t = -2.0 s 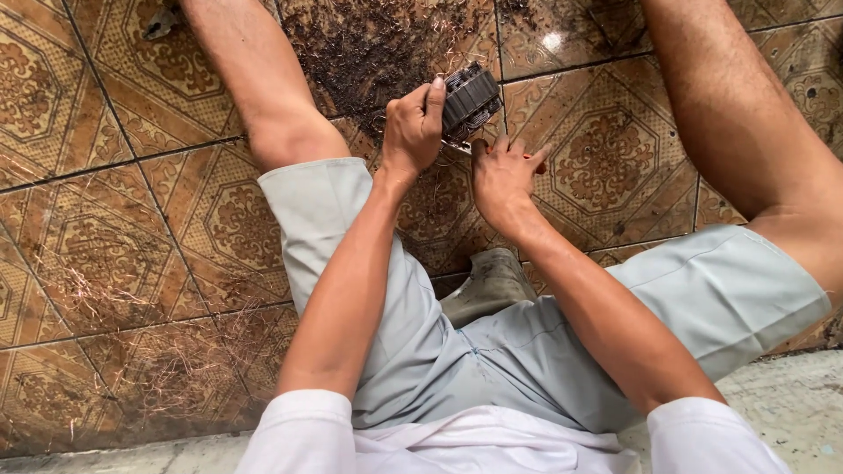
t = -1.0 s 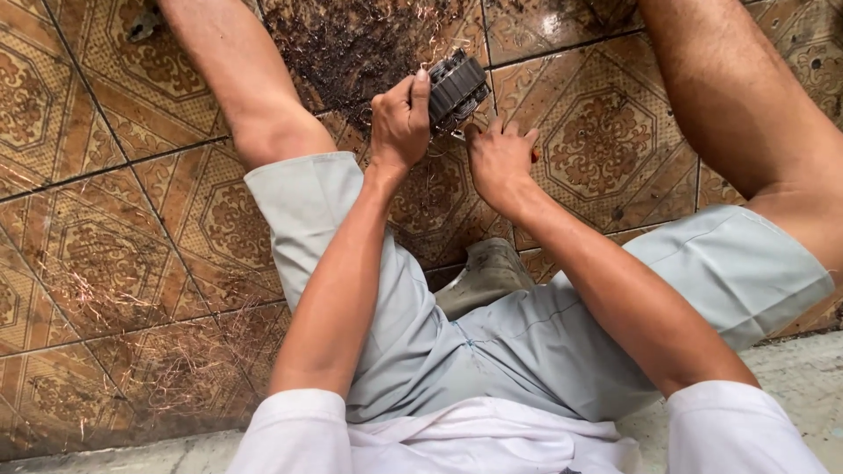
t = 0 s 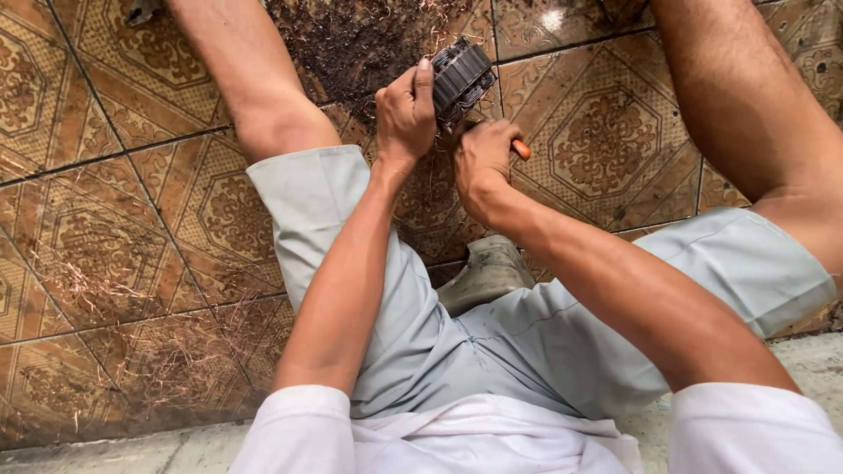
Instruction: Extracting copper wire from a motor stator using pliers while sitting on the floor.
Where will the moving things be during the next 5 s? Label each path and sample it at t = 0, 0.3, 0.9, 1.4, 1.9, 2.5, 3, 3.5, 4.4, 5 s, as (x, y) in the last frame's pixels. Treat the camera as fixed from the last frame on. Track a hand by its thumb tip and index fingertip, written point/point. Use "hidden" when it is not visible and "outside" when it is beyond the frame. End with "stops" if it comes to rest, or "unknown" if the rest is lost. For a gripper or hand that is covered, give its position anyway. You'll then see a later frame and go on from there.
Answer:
dark ribbed motor stator with copper windings: (458, 78) (460, 82) (453, 79) (453, 81) (451, 85) (449, 77) (443, 75) (448, 76) (456, 70) (465, 96)
orange-handled needle-nose pliers: (485, 134) (471, 140) (474, 171) (463, 168) (451, 172) (456, 167) (473, 162) (497, 137) (490, 140) (477, 165)
left hand: (424, 67)/(430, 104) (434, 65)/(434, 103) (420, 67)/(428, 105) (421, 71)/(426, 109) (422, 63)/(426, 104) (416, 57)/(430, 101) (393, 64)/(411, 98) (404, 65)/(420, 99) (422, 54)/(431, 95) (440, 61)/(430, 106)
right hand: (485, 143)/(504, 144) (476, 151)/(478, 158) (467, 179)/(464, 171) (455, 166)/(455, 154) (441, 168)/(450, 171) (446, 166)/(454, 168) (448, 172)/(462, 175) (497, 148)/(495, 140) (486, 140)/(487, 135) (466, 186)/(465, 179)

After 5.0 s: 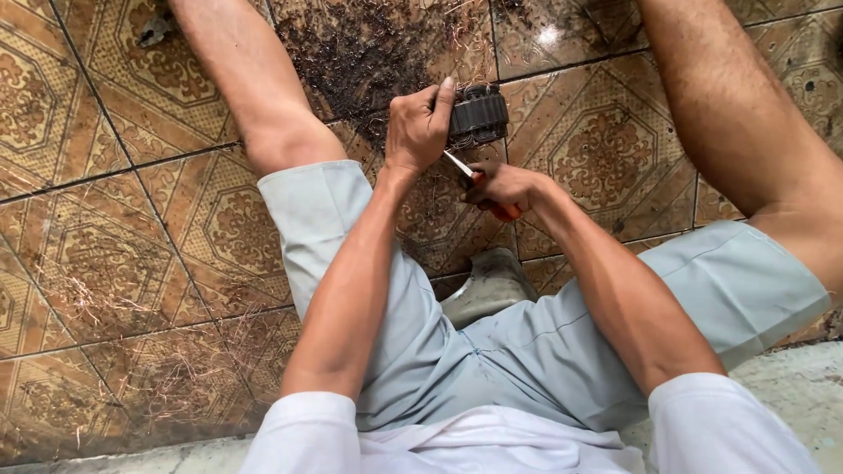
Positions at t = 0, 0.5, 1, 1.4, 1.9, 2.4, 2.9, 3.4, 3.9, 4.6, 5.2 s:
dark ribbed motor stator with copper windings: (472, 116) (467, 114) (452, 112) (468, 109) (475, 115) (475, 121) (467, 100) (464, 100) (460, 106) (447, 102) (470, 124)
orange-handled needle-nose pliers: (481, 180) (478, 191) (494, 189) (499, 175) (492, 174) (478, 198) (498, 150) (495, 164) (476, 189) (533, 161) (509, 129)
left hand: (448, 83)/(437, 125) (429, 78)/(426, 122) (408, 80)/(432, 112) (432, 90)/(439, 127) (448, 94)/(450, 129) (446, 87)/(444, 123) (429, 73)/(435, 108) (426, 79)/(433, 121) (420, 82)/(421, 124) (441, 96)/(434, 114) (470, 108)/(425, 79)
right hand: (470, 200)/(468, 194) (466, 206)/(467, 199) (478, 210)/(489, 192) (503, 187)/(504, 160) (498, 189)/(494, 185) (462, 213)/(469, 207) (496, 156)/(497, 142) (498, 175)/(492, 141) (478, 205)/(466, 198) (511, 182)/(523, 170) (498, 137)/(504, 107)

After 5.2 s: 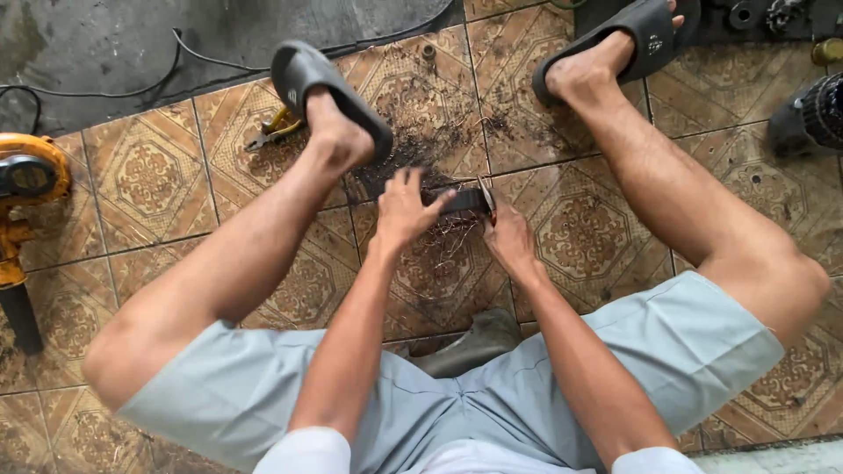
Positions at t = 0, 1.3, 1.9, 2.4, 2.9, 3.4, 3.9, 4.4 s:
dark ribbed motor stator with copper windings: (454, 203) (438, 212) (430, 211) (436, 217) (429, 215) stops
orange-handled needle-nose pliers: (491, 211) (462, 301) (499, 276) (490, 304) (474, 292) (472, 273) (460, 270) (478, 270)
left hand: (452, 190)/(423, 172) (446, 194)/(439, 196) (447, 186)/(439, 192) (461, 195)/(460, 182) (444, 188)/(419, 197) (435, 178)/(418, 191) (437, 177)/(425, 187) (432, 178)/(424, 196)
right hand: (482, 216)/(487, 194) (445, 299)/(460, 299) (487, 277)/(494, 281) (480, 318)/(506, 298) (466, 294)/(468, 290) (473, 272)/(475, 274) (456, 262)/(462, 266) (486, 282)/(495, 279)

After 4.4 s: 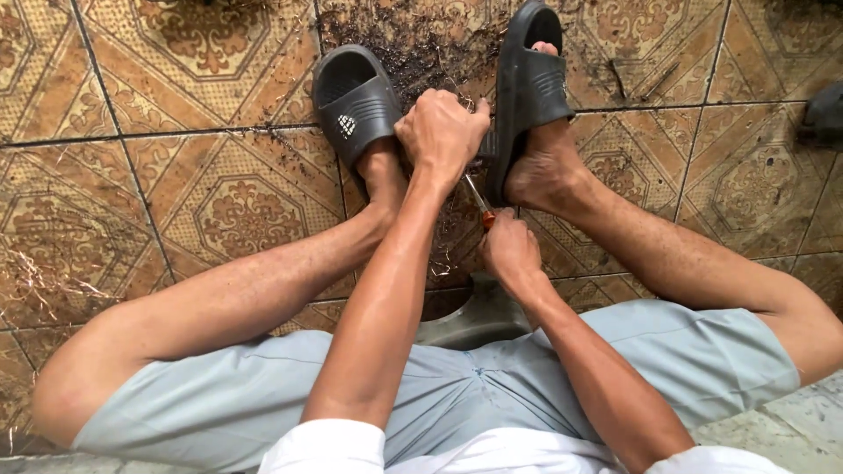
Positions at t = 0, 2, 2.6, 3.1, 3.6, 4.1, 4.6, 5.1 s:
dark ribbed motor stator with copper windings: (464, 142) (468, 129) (472, 131) (468, 132) (474, 132) stops
orange-handled needle-nose pliers: (487, 217) (492, 209) (484, 206) (478, 220) (454, 211) (460, 213) (458, 210) (492, 211)
left hand: (479, 100)/(457, 121) (460, 83)/(446, 97) (462, 87)/(448, 101) (459, 86)/(446, 101) (467, 90)/(443, 98) (478, 101)/(455, 114) (473, 103)/(457, 118) (472, 97)/(455, 108)
right hand: (497, 234)/(504, 229) (514, 149)/(510, 147) (479, 219)/(482, 237) (480, 234)/(475, 239) (449, 224)/(447, 217) (458, 224)/(455, 224) (467, 228)/(471, 218) (489, 199)/(490, 188)

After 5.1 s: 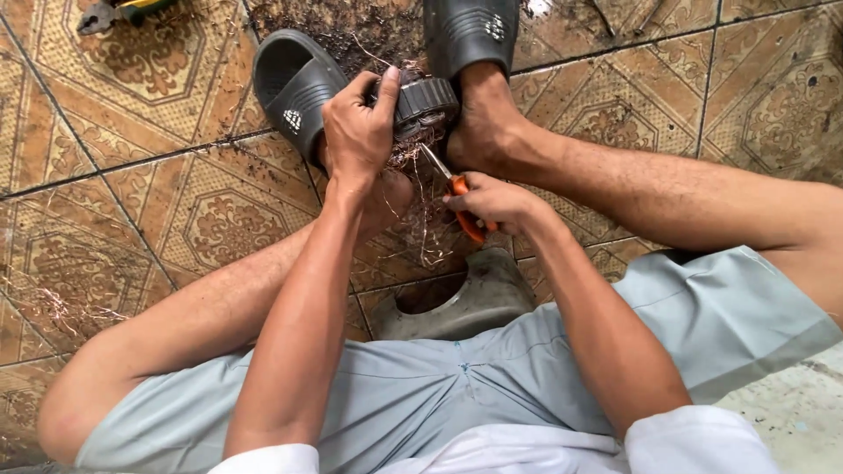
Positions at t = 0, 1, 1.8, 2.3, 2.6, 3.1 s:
orange-handled needle-nose pliers: (457, 188) (442, 191) (430, 185) (424, 174) (420, 177) (447, 200)
left hand: (389, 75)/(389, 88) (392, 76)/(387, 85) (391, 83)/(388, 103) (387, 73)/(388, 90) (392, 89)/(389, 109) (391, 83)/(392, 102)
right hand: (453, 176)/(451, 164) (440, 169)/(437, 154) (447, 150)/(434, 117) (433, 194)/(430, 170) (425, 199)/(432, 182) (438, 216)/(441, 211)

